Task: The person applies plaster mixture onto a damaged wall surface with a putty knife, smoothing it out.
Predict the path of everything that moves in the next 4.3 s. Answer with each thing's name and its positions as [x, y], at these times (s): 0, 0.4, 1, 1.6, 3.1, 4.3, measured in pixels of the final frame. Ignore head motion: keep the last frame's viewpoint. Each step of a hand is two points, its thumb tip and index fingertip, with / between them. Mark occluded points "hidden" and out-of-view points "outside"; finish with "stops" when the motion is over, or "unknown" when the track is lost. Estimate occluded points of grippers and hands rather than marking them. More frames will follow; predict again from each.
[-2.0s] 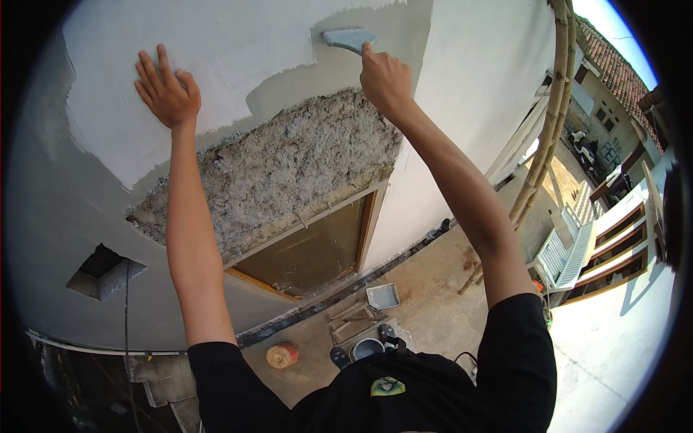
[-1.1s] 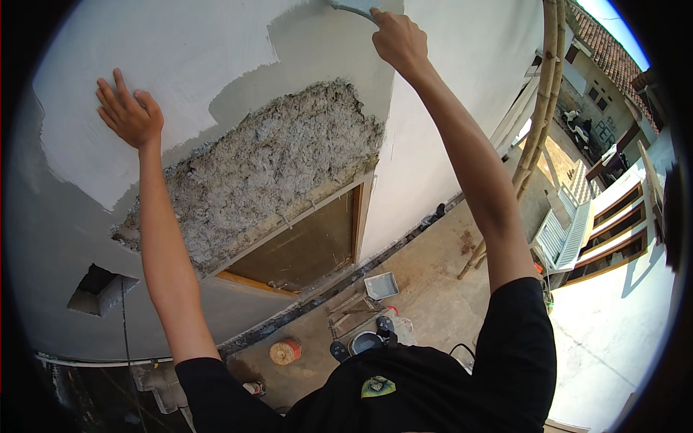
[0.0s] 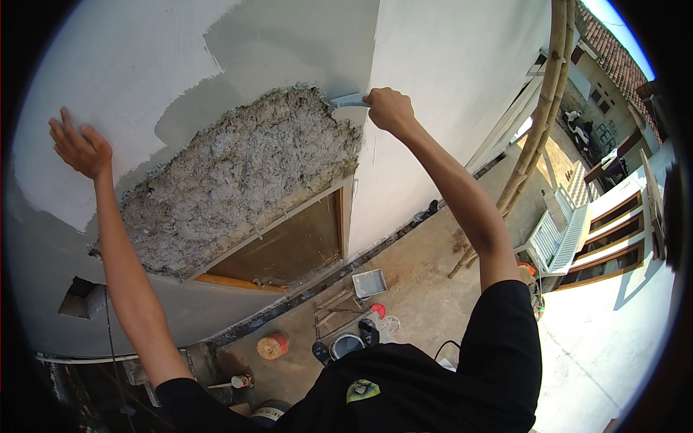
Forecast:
light blue plastic putty knife: [353, 101] [359, 49] [363, 45] [356, 92] outside outside
right hand: [379, 105]/[371, 101] [382, 85]/[370, 58] [387, 85]/[376, 60] [385, 112]/[370, 94] outside outside

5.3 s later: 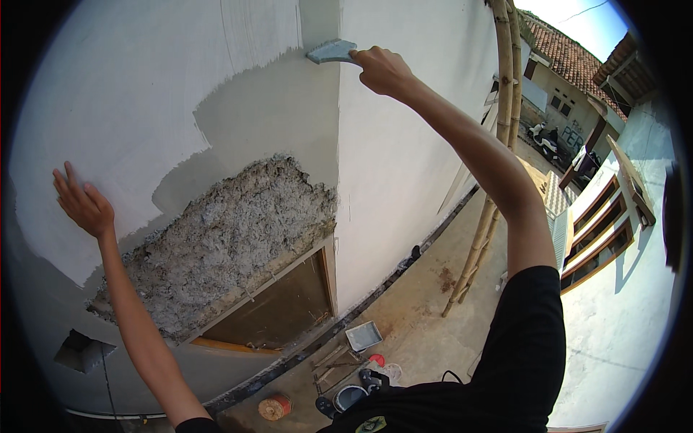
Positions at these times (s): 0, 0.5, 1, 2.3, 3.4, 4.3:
light blue plastic putty knife: [337, 52] outside outside hidden [333, 46] [317, 128]
right hand: [372, 71]/[365, 67] outside outside outside [365, 56]/[356, 47] [346, 121]/[338, 117]

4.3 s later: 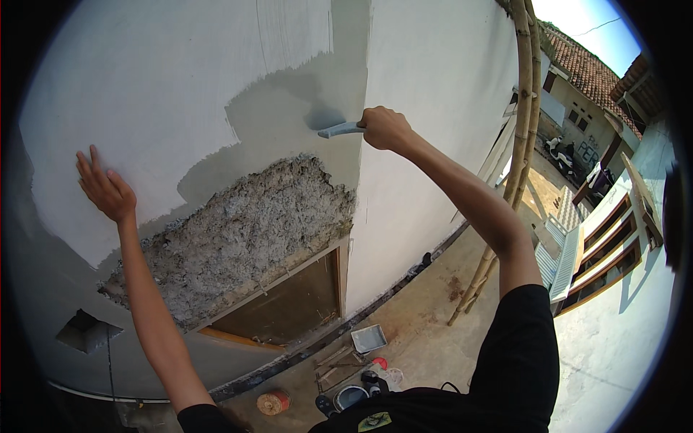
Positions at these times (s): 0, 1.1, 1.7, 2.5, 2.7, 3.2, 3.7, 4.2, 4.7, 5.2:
light blue plastic putty knife: [344, 129] [355, 362] [354, 402] [361, 400] [359, 404] [362, 402] stops
left hand: [108, 169]/[94, 144] [194, 279]/[190, 256] outside outside outside [308, 414]/[310, 412] [305, 411]/[308, 412] [306, 408]/[309, 408] [306, 414]/[309, 414] [307, 406]/[310, 405]
right hand: [372, 124]/[365, 119] [358, 375]/[357, 375] [356, 406]/[360, 408] [359, 404]/[363, 405] [355, 407]/[359, 409] [361, 405]/[362, 408] [365, 408]/[371, 411] [365, 408]/[370, 407] stops

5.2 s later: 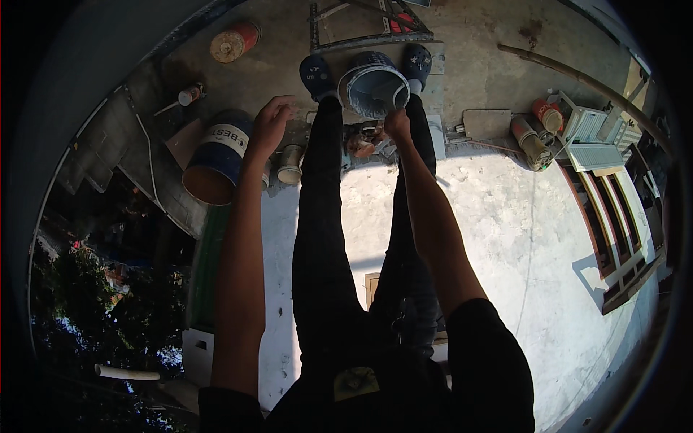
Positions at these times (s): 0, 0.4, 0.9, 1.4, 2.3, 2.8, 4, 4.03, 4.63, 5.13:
light blue plastic putty knife: [395, 96] [416, 89] [380, 97] [386, 94] [467, 136] hidden hidden hidden hidden hidden
left hand: [287, 105]/[294, 97] [291, 104]/[298, 98] [284, 106]/[291, 100] [285, 109]/[291, 104] [251, 160]/[260, 134] unknown
right hand: [388, 113]/[390, 115] [394, 115]/[396, 116] [384, 121]/[388, 121] [389, 119]/[393, 123] [450, 195]/[452, 184] unknown

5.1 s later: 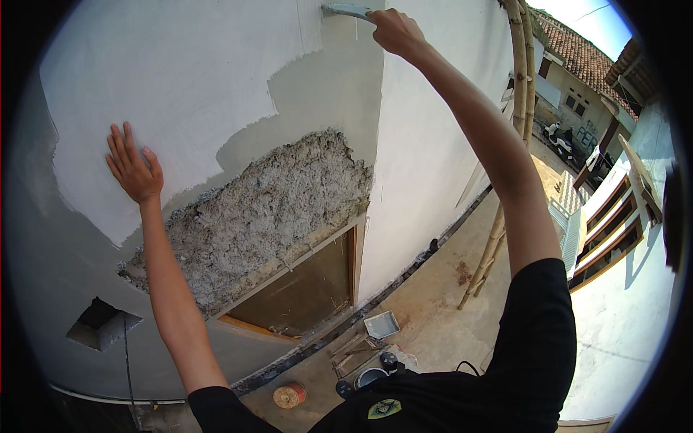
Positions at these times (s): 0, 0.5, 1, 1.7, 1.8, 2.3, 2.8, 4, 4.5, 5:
light blue plastic putty knife: [351, 10] [352, 6] outside outside [357, 13] outside outside outside outside outside
right hand: [385, 29]/[378, 26] [388, 22]/[370, 11] [386, 9]/[376, 9] outside [392, 14]/[383, 12] outside outside outside outside outside

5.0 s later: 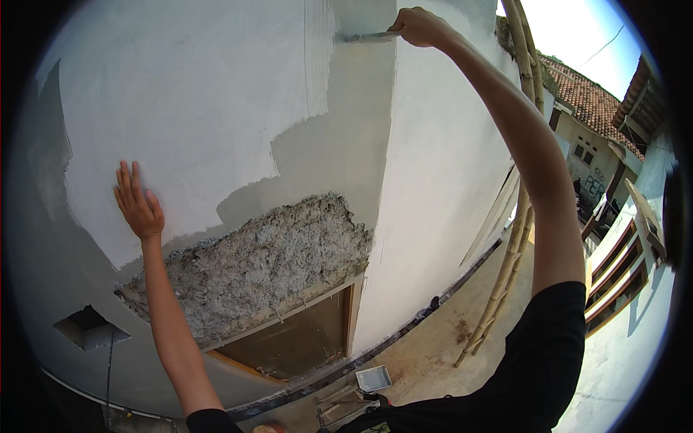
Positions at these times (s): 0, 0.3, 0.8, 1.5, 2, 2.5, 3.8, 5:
light blue plastic putty knife: [371, 36] [382, 32] [386, 42] [391, 56] outside [384, 10] [399, 52] [395, 27]
left hand: [145, 189]/[135, 161] [152, 185]/[142, 157] [160, 184]/[150, 157] [155, 183]/[145, 157] [157, 185]/[145, 158] [160, 184]/[148, 157] [151, 184]/[139, 156] unknown
right hand: [410, 31]/[392, 31] [411, 58]/[404, 53] outside [407, 63]/[417, 82] [399, 9]/[399, 9] [416, 0]/outside [434, 52]/[424, 52] [432, 33]/[421, 29]

